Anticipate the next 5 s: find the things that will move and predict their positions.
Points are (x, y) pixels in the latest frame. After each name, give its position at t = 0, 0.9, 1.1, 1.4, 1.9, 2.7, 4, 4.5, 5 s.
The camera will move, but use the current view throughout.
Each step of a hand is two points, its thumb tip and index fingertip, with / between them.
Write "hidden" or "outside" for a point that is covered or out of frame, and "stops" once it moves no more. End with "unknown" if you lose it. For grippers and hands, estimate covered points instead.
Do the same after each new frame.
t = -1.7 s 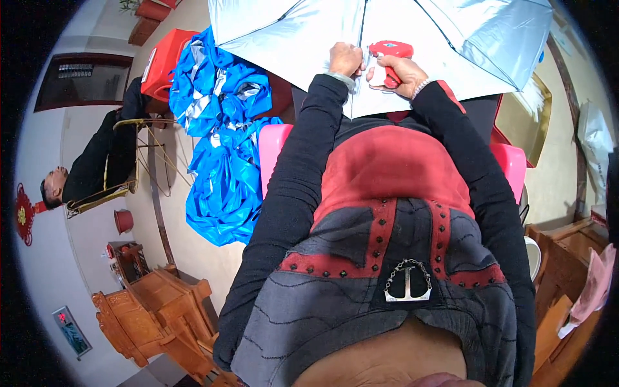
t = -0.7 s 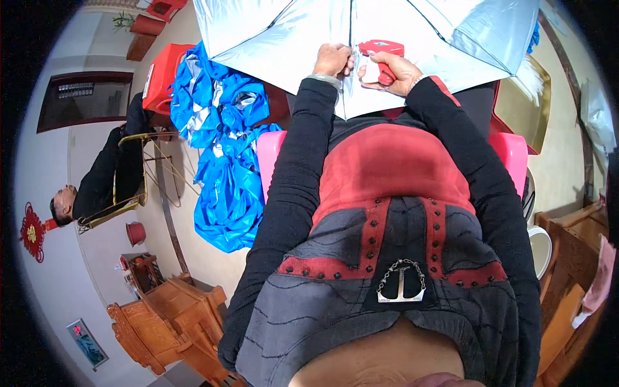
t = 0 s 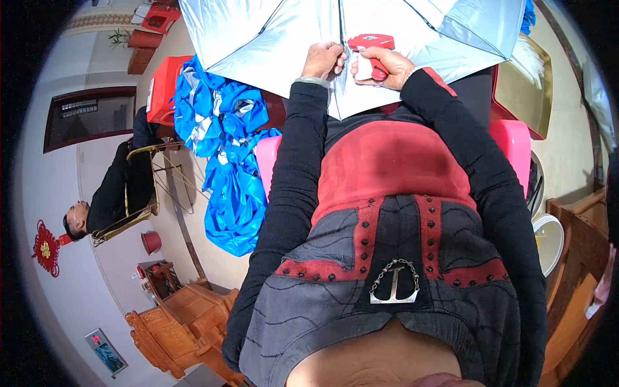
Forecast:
open silver-lined umbrella: (360, 19) (359, 20) (359, 21) (358, 20) (356, 21) (356, 21) outside outside outside
red tagging gun: (372, 46) (371, 47) (371, 47) (372, 46) (371, 46) (371, 46) (379, 33) (372, 9) (416, 3)
left hand: (341, 48)/(345, 54) (340, 49)/(344, 55) (339, 49)/(343, 53) (338, 48)/(343, 53) (337, 50)/(342, 54) (338, 50)/(341, 54) (341, 46)/(348, 56) (309, 43)/(310, 46) (303, 37)/(298, 40)

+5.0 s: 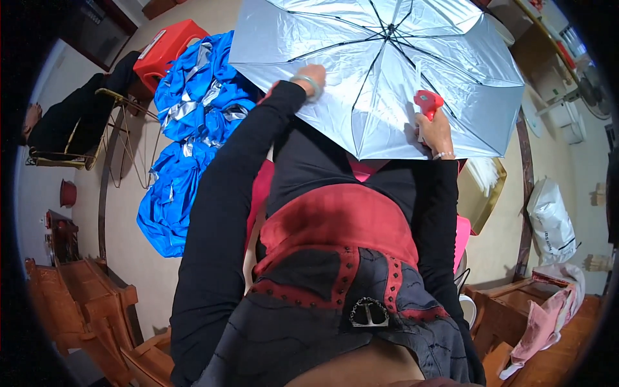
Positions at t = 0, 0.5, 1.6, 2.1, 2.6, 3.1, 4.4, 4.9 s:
open silver-lined umbrella: (385, 58) (387, 54) (381, 70) (375, 81) (376, 85) stops
red tagging gun: (427, 104) (435, 110) (402, 111) (378, 115) (374, 116) (377, 122) stops
left hand: (323, 81)/(315, 80) (343, 96)/(340, 97) (354, 107)/(349, 109) (353, 109)/(352, 112) (351, 106)/(352, 110) (353, 114)/(349, 114) (351, 108)/(352, 115) (351, 108)/(352, 115)
right hand: (419, 116)/(425, 112) (424, 118)/(428, 119) (393, 114)/(389, 114) (368, 119)/(364, 120) (363, 123)/(361, 122) (370, 120)/(363, 121) stops

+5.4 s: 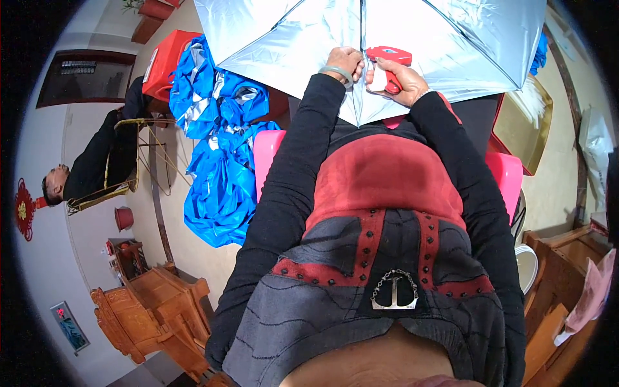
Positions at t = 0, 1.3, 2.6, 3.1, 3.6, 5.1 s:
open silver-lined umbrella: (375, 25) (374, 25) outside outside outside outside
red tagging gun: (390, 60) (388, 59) (384, 59) (391, 60) (390, 58) (438, 28)
left hand: (361, 54)/(364, 62) (360, 55)/(362, 59) (362, 57)/(365, 64) (369, 54)/(371, 61) (372, 59)/(372, 66) (283, 31)/(282, 26)
right hand: (380, 59)/(372, 63) (380, 60)/(373, 62) (380, 65)/(369, 67) (384, 67)/(375, 69) (385, 66)/(381, 69) (437, 45)/(448, 36)

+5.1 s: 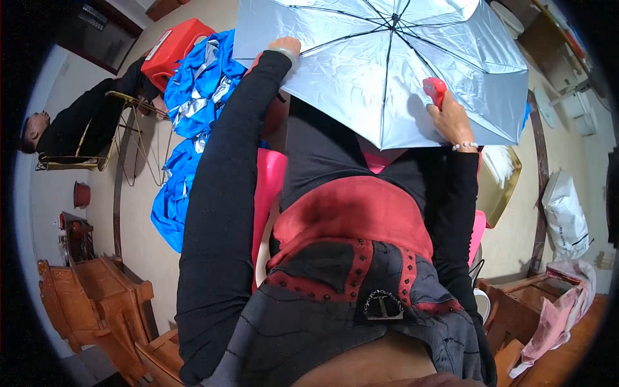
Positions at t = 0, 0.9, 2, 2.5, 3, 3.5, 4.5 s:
open silver-lined umbrella: (391, 50) (384, 55) (384, 60) (383, 68) (383, 70) (384, 68) (385, 59)
red tagging gun: (436, 91) (436, 101) (423, 102) (392, 99) (384, 106) (385, 110) (388, 112)
left hand: (296, 56)/(295, 51) (364, 98)/(356, 94) (368, 105)/(364, 106) (362, 103)/(361, 104) (359, 102)/(362, 104) (361, 103)/(361, 106) (362, 102)/(357, 113)
right hand: (431, 105)/(442, 99) (424, 104)/(422, 104) (412, 106)/(410, 106) (384, 105)/(380, 105) (375, 112)/(374, 111) (375, 113)/(372, 111) (382, 112)/(374, 111)

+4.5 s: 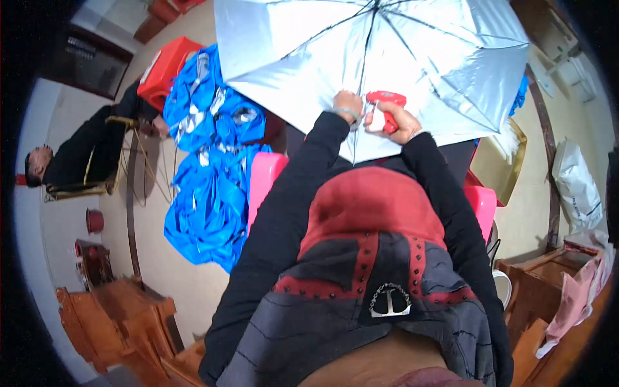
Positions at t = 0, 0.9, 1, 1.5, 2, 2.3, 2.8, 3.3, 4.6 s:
open silver-lined umbrella: (375, 50) (373, 14) (373, 13) (374, 15) (374, 15) (375, 15) (376, 14) (375, 15) (376, 69)

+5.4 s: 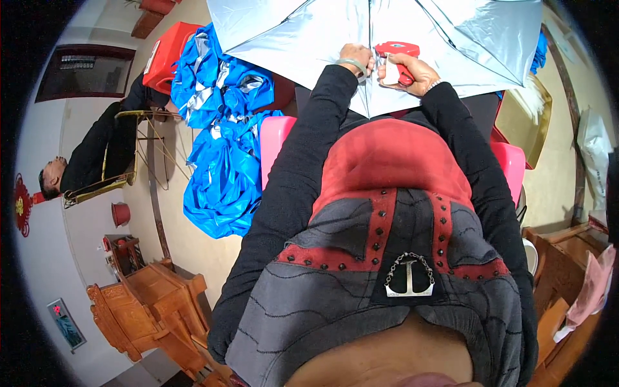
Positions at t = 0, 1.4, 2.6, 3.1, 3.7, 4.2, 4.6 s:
open silver-lined umbrella: (381, 23) (380, 25) (381, 25) (380, 4) outside stops
red tagging gun: (398, 54) (397, 53) (396, 54) (398, 52) (398, 53) (397, 49) (425, 15)
left hand: (372, 55)/(375, 63) (364, 49)/(369, 59) (369, 51)/(372, 57) (372, 51)/(377, 57) (375, 51)/(379, 60) (378, 49)/(379, 58) (317, 34)/(315, 30)
right hand: (391, 56)/(385, 59) (390, 56)/(383, 58) (388, 57)/(382, 59) (391, 59)/(383, 60) (392, 61)/(389, 63) (390, 57)/(383, 58) (425, 34)/(431, 20)

